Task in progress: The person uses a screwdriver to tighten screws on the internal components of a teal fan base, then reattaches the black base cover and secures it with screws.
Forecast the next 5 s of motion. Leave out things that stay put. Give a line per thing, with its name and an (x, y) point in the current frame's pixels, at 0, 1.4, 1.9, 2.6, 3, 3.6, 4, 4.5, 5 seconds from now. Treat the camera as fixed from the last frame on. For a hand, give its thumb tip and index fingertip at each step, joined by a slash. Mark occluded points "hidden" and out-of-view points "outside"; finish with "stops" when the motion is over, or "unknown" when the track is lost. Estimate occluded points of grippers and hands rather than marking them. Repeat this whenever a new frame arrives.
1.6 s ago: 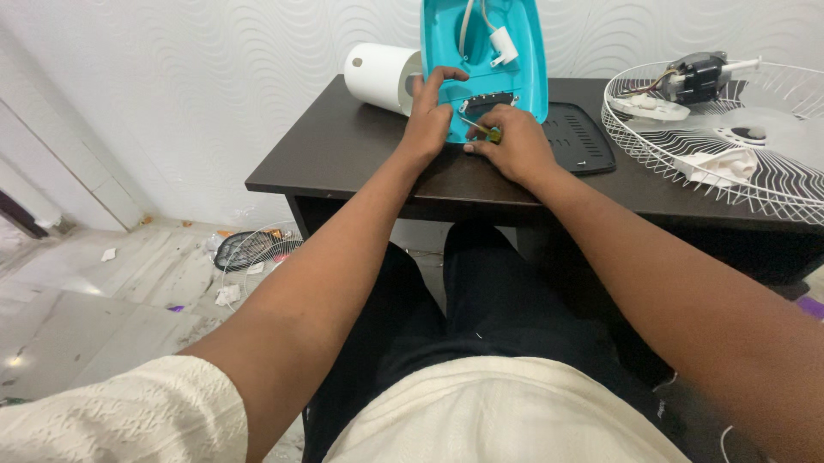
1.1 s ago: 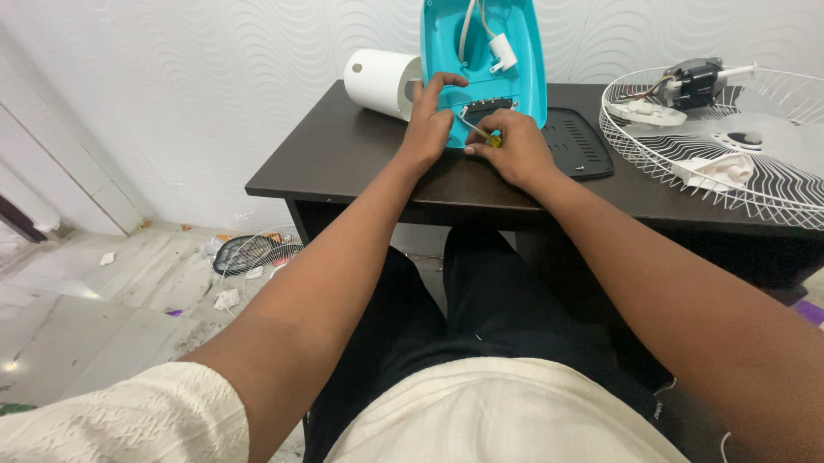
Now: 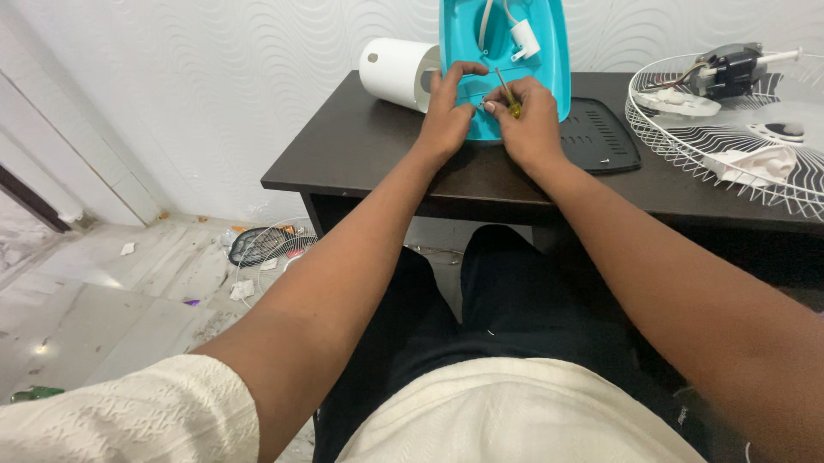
yellow-handled screwdriver: (510, 99) (498, 107) (498, 102) (496, 101) (501, 107) (534, 92) (529, 99) stops
left hand: (468, 110)/(482, 70) (467, 109)/(481, 72) (467, 109)/(481, 73) (483, 109)/(479, 82) (492, 108)/(481, 95) stops
right hand: (489, 107)/(495, 101) (486, 107)/(489, 96) (483, 108)/(483, 99) (483, 108)/(493, 100) (497, 110)/(497, 101) (528, 107)/(539, 99) (520, 109)/(522, 89) (520, 108)/(519, 93) (513, 110)/(513, 97)

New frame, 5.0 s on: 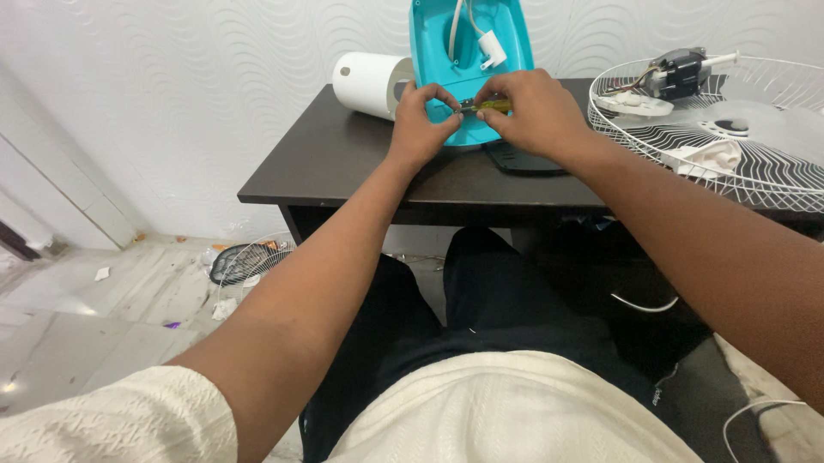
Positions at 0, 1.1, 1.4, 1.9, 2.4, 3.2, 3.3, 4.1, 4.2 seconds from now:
right hand: (479, 117)/(479, 105) (490, 121)/(488, 98) (477, 105)/(496, 103) (475, 100)/(494, 95) (480, 95)/(499, 93) (479, 104)/(497, 89) (480, 98)/(502, 95) (483, 102)/(495, 86) (479, 103)/(500, 94)

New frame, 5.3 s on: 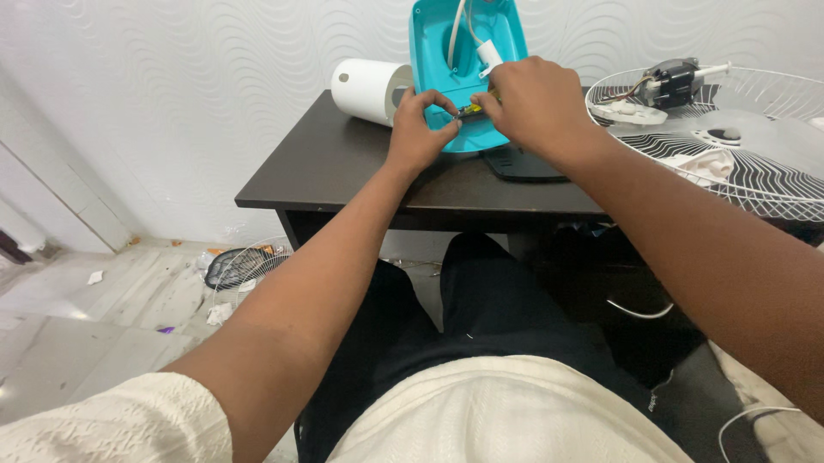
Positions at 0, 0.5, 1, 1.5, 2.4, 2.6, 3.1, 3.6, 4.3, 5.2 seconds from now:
right hand: (483, 104)/(501, 97) (476, 101)/(496, 92) (474, 104)/(488, 94) (479, 113)/(491, 100) (461, 102)/(480, 98) (454, 100)/(485, 96) (485, 100)/(487, 94) (478, 117)/(496, 105) (472, 117)/(489, 112) (461, 114)/(476, 103)

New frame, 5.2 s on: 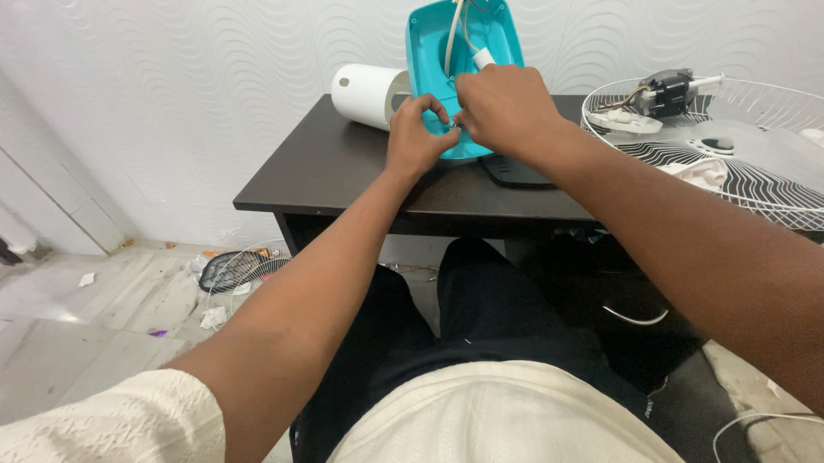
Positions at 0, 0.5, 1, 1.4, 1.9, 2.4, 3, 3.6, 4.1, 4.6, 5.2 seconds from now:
yellow-handled screwdriver: (461, 121) (460, 119) (464, 116) (459, 121) (469, 119) (460, 121) (490, 130) (528, 127) stops
left hand: (455, 133)/(438, 125) (455, 133)/(440, 120) (453, 134)/(442, 126) (454, 131)/(440, 126) (454, 132)/(442, 124) (455, 131)/(440, 127) (449, 132)/(437, 126) (451, 125)/(434, 127) (452, 124)/(433, 129) (465, 142)/(434, 124) (467, 148)/(454, 121)
right hand: (460, 119)/(475, 110) (467, 112)/(483, 104) (470, 122)/(479, 109) (462, 125)/(489, 119) (473, 129)/(482, 118) (464, 127)/(480, 124) (485, 132)/(495, 129) (529, 139)/(529, 122) (530, 141)/(524, 122) (532, 132)/(532, 120) (519, 130)/(524, 120)

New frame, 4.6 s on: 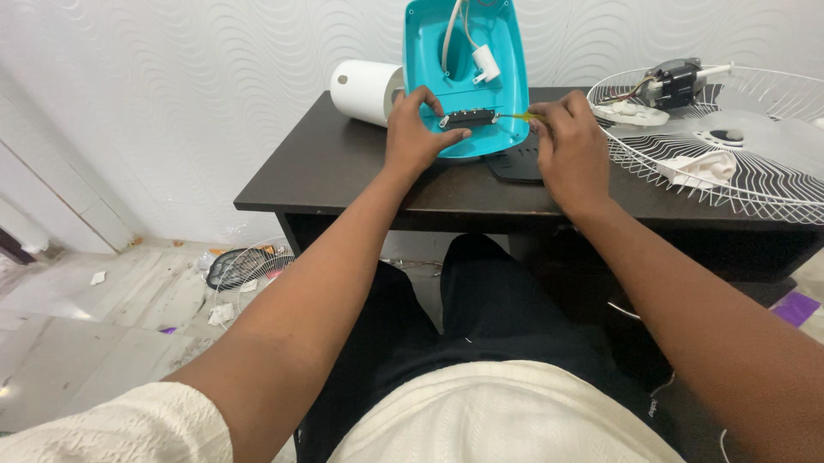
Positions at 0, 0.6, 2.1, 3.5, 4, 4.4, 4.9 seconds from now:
yellow-handled screwdriver: (527, 117) (527, 116) (499, 122) (456, 121) (488, 120) (538, 106) (533, 107)
left hand: (465, 136)/(433, 118) (468, 142)/(454, 115) (462, 137)/(449, 107) (459, 134)/(440, 123) (461, 135)/(437, 120) (464, 135)/(448, 101) (463, 136)/(456, 107)
right hand: (533, 125)/(533, 112) (520, 122)/(525, 112) (495, 128)/(492, 112) (457, 108)/(475, 104) (486, 125)/(494, 118) (533, 111)/(537, 102) (525, 111)/(530, 100)

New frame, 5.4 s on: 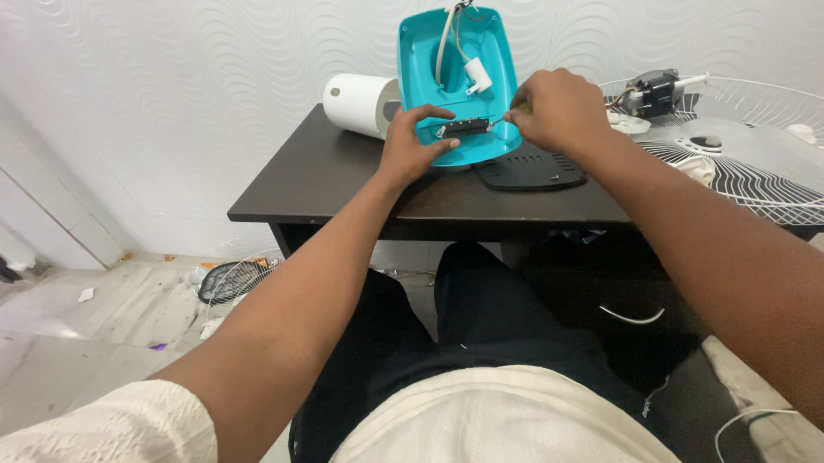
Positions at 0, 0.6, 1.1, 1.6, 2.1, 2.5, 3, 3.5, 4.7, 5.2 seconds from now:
teal fan base: (458, 86) (457, 86) (454, 86) (454, 93) (453, 92) (456, 91) (455, 94) (454, 96) stops
yellow-handled screwdriver: (514, 113) (514, 111) (571, 127) (539, 157) (545, 156) (545, 156) hidden hidden hidden hidden
white wired capacitor: (478, 75) (478, 75) (478, 75) (478, 75) (474, 77) (465, 64) (451, 68) (447, 75) (443, 86) (442, 87)
left hand: (455, 148)/(451, 118) (456, 147)/(451, 118) (450, 121)/(437, 111) (427, 110)/(429, 100) (410, 103)/(423, 78) (417, 100)/(425, 77) (432, 107)/(430, 94) (422, 108)/(425, 81) (428, 104)/(426, 95) (426, 100)/(425, 94)
right hand: (508, 121)/(517, 113) (506, 116)/(519, 113) (573, 133)/(579, 122) (528, 152)/(544, 143) (477, 91)/(480, 45) (472, 80)/(478, 63) (452, 82)/(464, 64) (448, 85)/(441, 55) (446, 107)/(446, 69) (447, 106)/(444, 69)

